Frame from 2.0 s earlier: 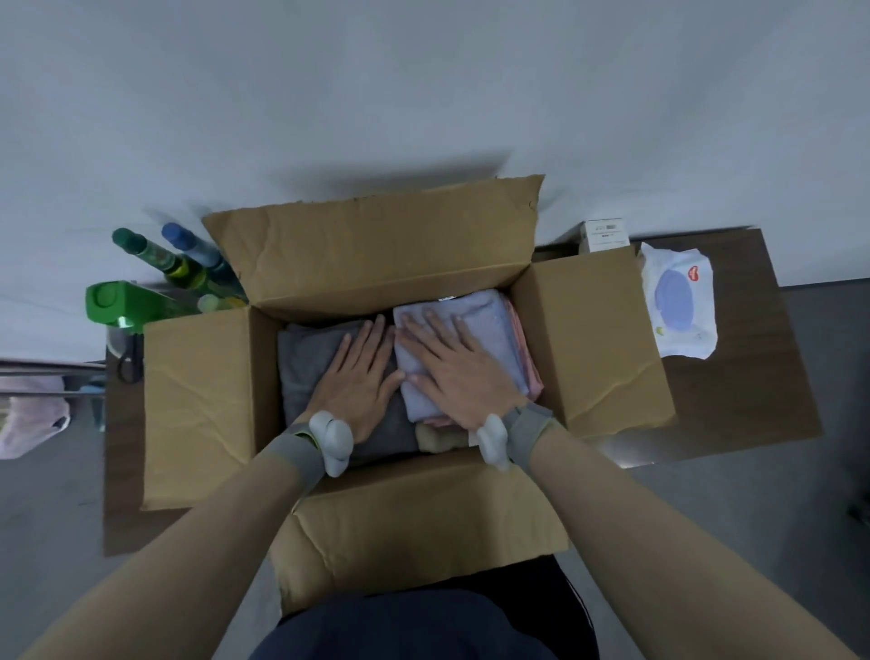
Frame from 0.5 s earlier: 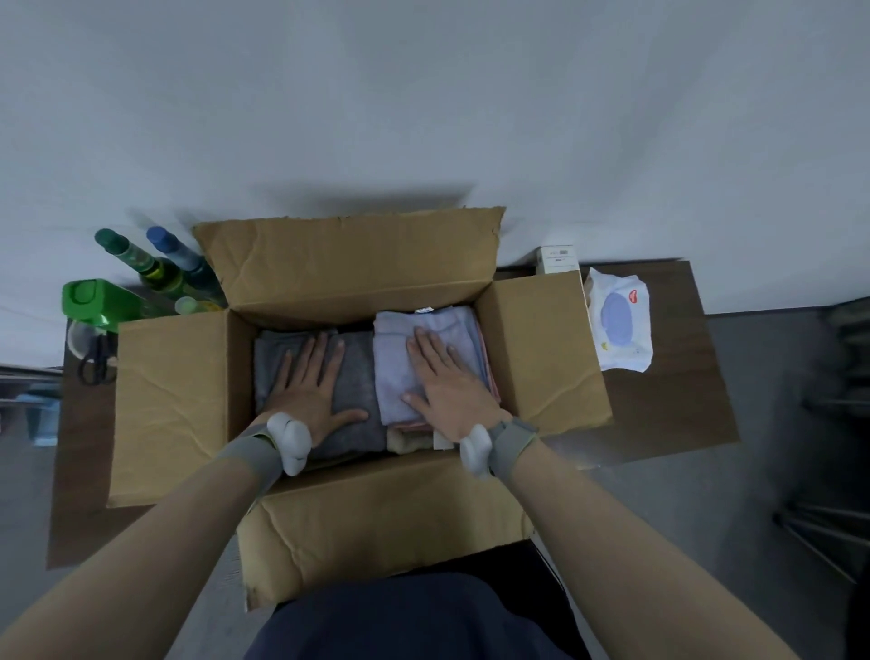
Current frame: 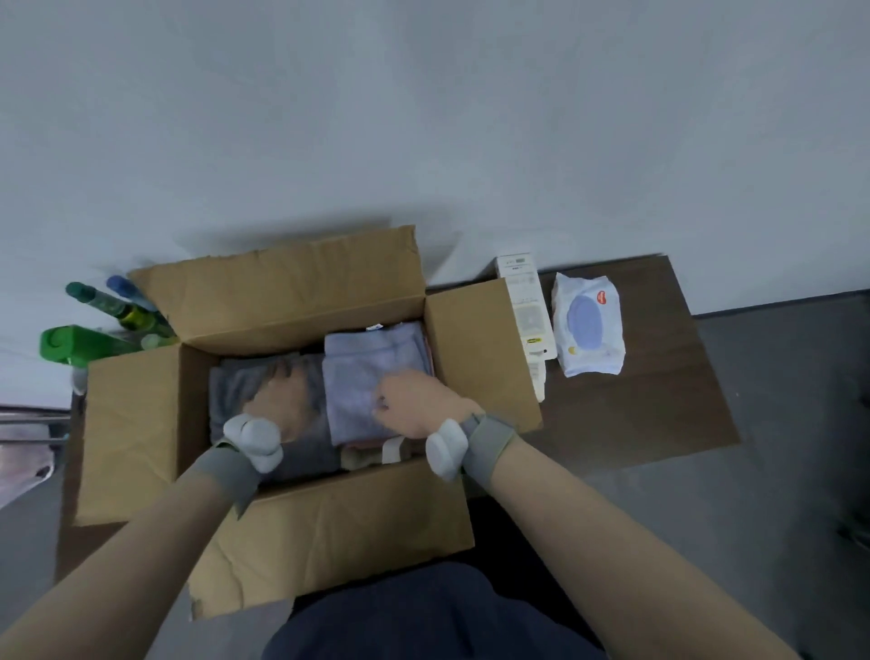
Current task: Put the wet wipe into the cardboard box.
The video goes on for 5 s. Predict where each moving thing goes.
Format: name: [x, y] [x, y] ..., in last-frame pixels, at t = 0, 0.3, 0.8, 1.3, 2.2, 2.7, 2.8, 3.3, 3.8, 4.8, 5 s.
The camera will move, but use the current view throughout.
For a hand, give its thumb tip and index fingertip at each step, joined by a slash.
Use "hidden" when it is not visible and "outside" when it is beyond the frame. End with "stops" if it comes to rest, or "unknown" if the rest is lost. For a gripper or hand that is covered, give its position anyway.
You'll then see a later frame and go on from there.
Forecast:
white wet wipes pack with purple lid: [587, 324] [587, 324] [587, 324] [587, 324] [613, 315] [537, 303] [487, 315] [438, 376] [405, 386] stops
left hand: [316, 404]/[297, 369] [360, 356]/[352, 345] [482, 347]/[440, 334] [472, 383]/[441, 325] [502, 385]/[467, 320] [430, 408]/[434, 393] [402, 413]/[410, 397] [363, 410]/[385, 409] [397, 426]/[387, 404] [359, 413]/[369, 405] [339, 408]/[343, 403]
right hand: [384, 401]/[387, 403] [419, 339]/[410, 350] [580, 343]/[585, 342] [601, 349]/[613, 370] [637, 332]/[649, 336] [561, 331]/[586, 348] [511, 344]/[534, 363] [448, 417]/[468, 422] [425, 412]/[440, 384] [400, 392]/[404, 377] [383, 396]/[385, 382]

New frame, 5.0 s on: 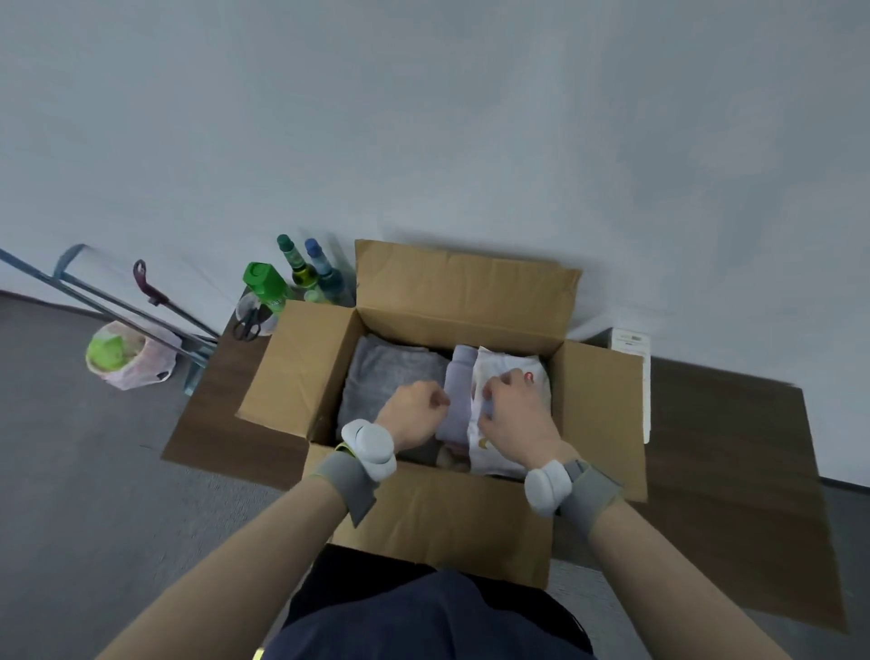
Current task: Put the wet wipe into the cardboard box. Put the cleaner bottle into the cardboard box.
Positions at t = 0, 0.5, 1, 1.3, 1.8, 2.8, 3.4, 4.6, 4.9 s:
bright green aerosol can: [268, 287] [268, 287] [268, 287] [268, 287] [271, 297] [237, 213] [417, 343] [425, 349] [425, 349]
left hand: [444, 402]/[445, 401] [400, 389]/[412, 390] [313, 334]/[318, 334] [266, 314]/[248, 295] [281, 302]/[259, 281] [268, 199]/[226, 172] [470, 368]/[479, 320] [401, 301]/[410, 291] [325, 225]/[333, 212]
right hand: [484, 407]/[488, 397] [462, 393]/[465, 385] [382, 420]/[389, 409] [390, 430]/[393, 415] [394, 427]/[396, 416] [394, 427]/[398, 414] [396, 426]/[392, 417] [388, 420]/[394, 423] [391, 419]/[395, 425]

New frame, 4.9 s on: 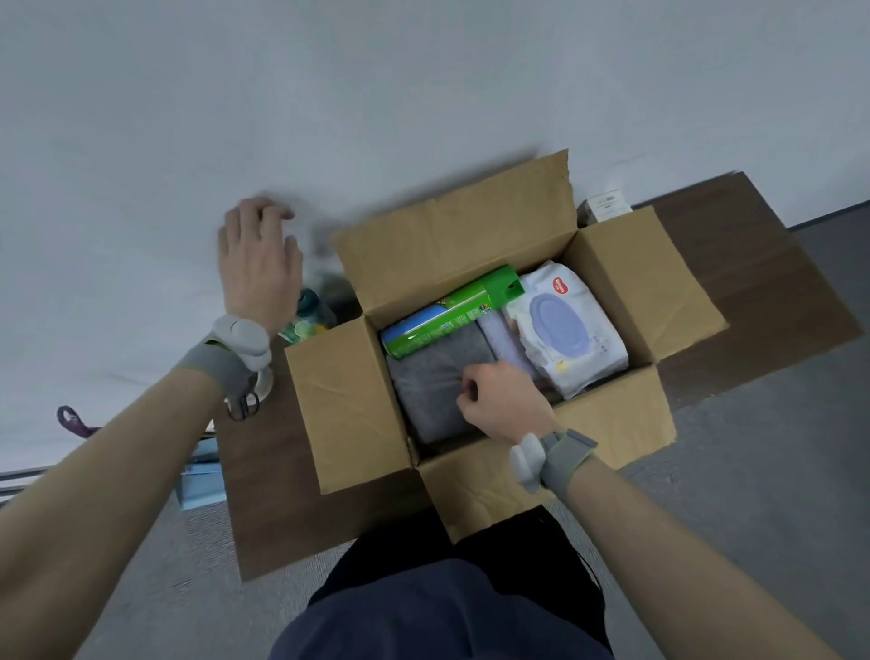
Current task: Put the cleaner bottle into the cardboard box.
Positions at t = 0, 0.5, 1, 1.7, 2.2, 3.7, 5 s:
blue bottle with blue cap: [310, 305] [310, 305] [305, 288] [317, 220] [466, 292] [457, 345] [457, 345]
green bottle with dark green cap: [288, 332] [288, 332] [288, 332] [288, 332] [288, 332] [288, 332] [222, 258]
left hand: [279, 240]/[277, 221] [291, 279]/[268, 278] [290, 266]/[274, 271] [309, 118]/[318, 136] [515, 260]/[511, 234] [269, 277]/[253, 263] [170, 159]/[183, 139]
right hand: [464, 394]/[470, 397] [464, 394]/[472, 397] [464, 395]/[472, 399] [466, 393]/[473, 396] [484, 365]/[490, 352] [472, 378]/[476, 363] [471, 378]/[476, 359]

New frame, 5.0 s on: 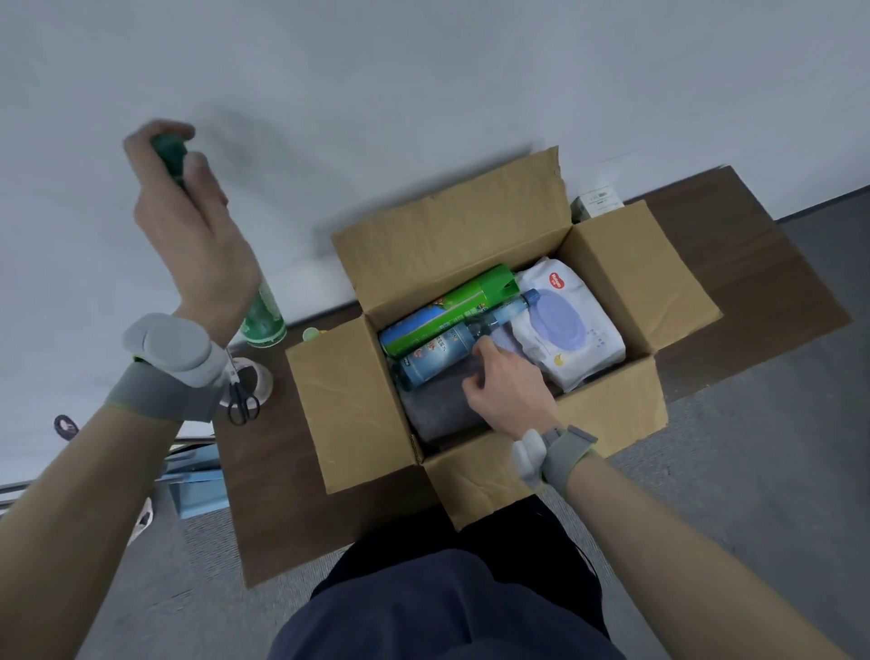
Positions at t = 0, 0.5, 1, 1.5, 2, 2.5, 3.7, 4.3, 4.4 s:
green bottle with dark green cap: [228, 259] [417, 288] [478, 333] [480, 336] [482, 340] [487, 363] [472, 372] stops
left hand: [175, 161]/[188, 141] [438, 169]/[444, 155] [514, 258]/[513, 251] [520, 320]/[498, 301] [509, 341]/[508, 287] [466, 365]/[490, 342] [276, 362]/[240, 340] [315, 357]/[333, 331] [311, 355]/[330, 335]
right hand: [474, 374]/[477, 355] [476, 375]/[480, 356] [471, 375]/[483, 373] [483, 367]/[495, 358] [483, 382]/[504, 377] [467, 379]/[480, 364] [457, 369]/[473, 350] stops

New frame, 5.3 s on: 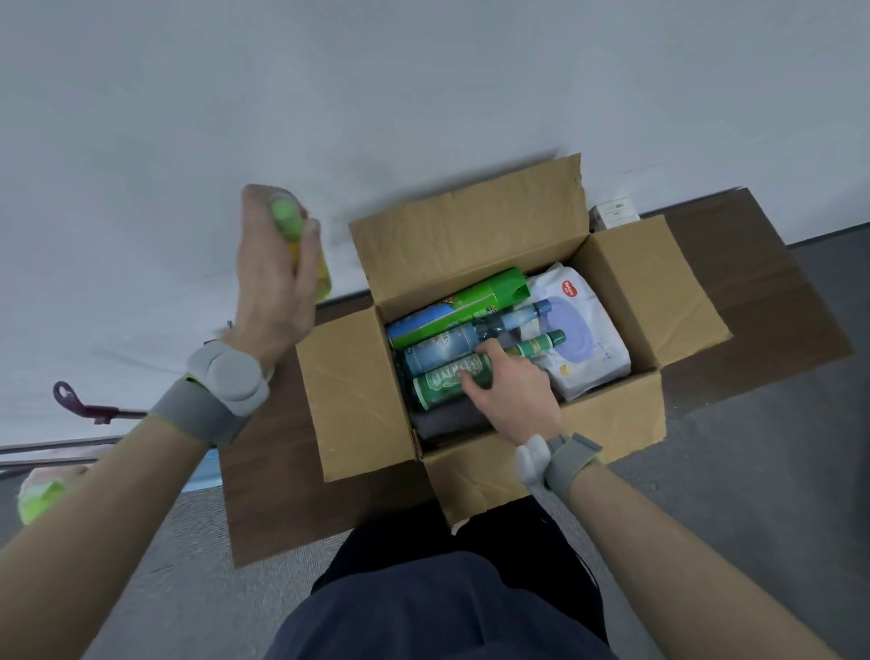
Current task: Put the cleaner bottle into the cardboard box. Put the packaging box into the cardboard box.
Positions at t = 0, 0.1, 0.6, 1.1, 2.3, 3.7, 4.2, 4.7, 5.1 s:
yellow bottle with light green cap: [302, 252] [350, 267] [456, 369] hidden [472, 419] stops
white packaging box with gray picture: [616, 214] [616, 214] [616, 214] [616, 214] [616, 214] [616, 214] [621, 253] [673, 230] [725, 183]
left hand: [306, 216]/[297, 207] [364, 238]/[357, 234] [496, 346]/[483, 337] [500, 392]/[500, 362] [619, 316]/[617, 320] [657, 248]/[607, 270] [646, 256]/[608, 273] [697, 245]/[665, 251] [760, 202]/[716, 215]
right hand: [461, 371]/[480, 353] [466, 366]/[480, 352] [513, 340]/[511, 343] [511, 346]/[515, 348] [639, 310]/[631, 324] [678, 270]/[672, 289] [648, 270]/[638, 286] [691, 252]/[679, 264] [766, 200]/[749, 217]

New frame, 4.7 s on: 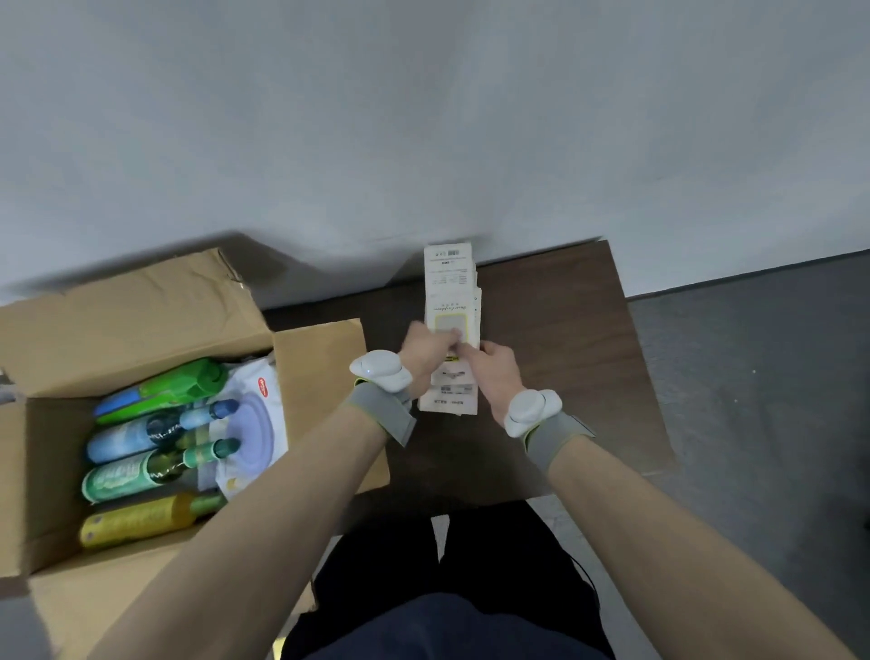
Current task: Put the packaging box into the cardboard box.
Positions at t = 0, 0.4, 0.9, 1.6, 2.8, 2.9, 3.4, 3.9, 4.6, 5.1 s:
white packaging box with gray picture: [450, 308] [466, 275] [322, 322] [91, 427] [53, 428] [75, 418] [114, 410] [113, 457] [122, 482] [125, 525]
white packaging box with black text: hidden hidden hidden hidden [80, 485] [97, 476] [119, 472] [79, 432] [79, 438] [90, 446]
white packaging box with yellow label: hidden hidden hidden hidden [188, 432] [190, 409] [205, 410] [164, 446] [215, 445] [206, 442]
white packaging box with blue logos: hidden hidden hidden hidden [206, 494] [219, 484] [230, 470] [191, 437] [240, 449] hidden
left hand: [457, 335]/[436, 332] [486, 309]/[464, 308] [344, 353]/[344, 334] [177, 451]/[176, 427] [86, 479]/[74, 438] [104, 474]/[87, 432] [120, 459]/[105, 393] [117, 511]/[105, 446] [106, 543]/[100, 472] [101, 492]/[95, 434]
right hand: [453, 342]/[457, 348] [479, 312]/[496, 317] [336, 381]/[381, 370] [125, 479]/[190, 438] [203, 457]/[228, 447] [211, 454]/[245, 439] [229, 455]/[268, 438] [138, 427]/[204, 426] [205, 437]/[245, 408] [206, 435]/[202, 394]

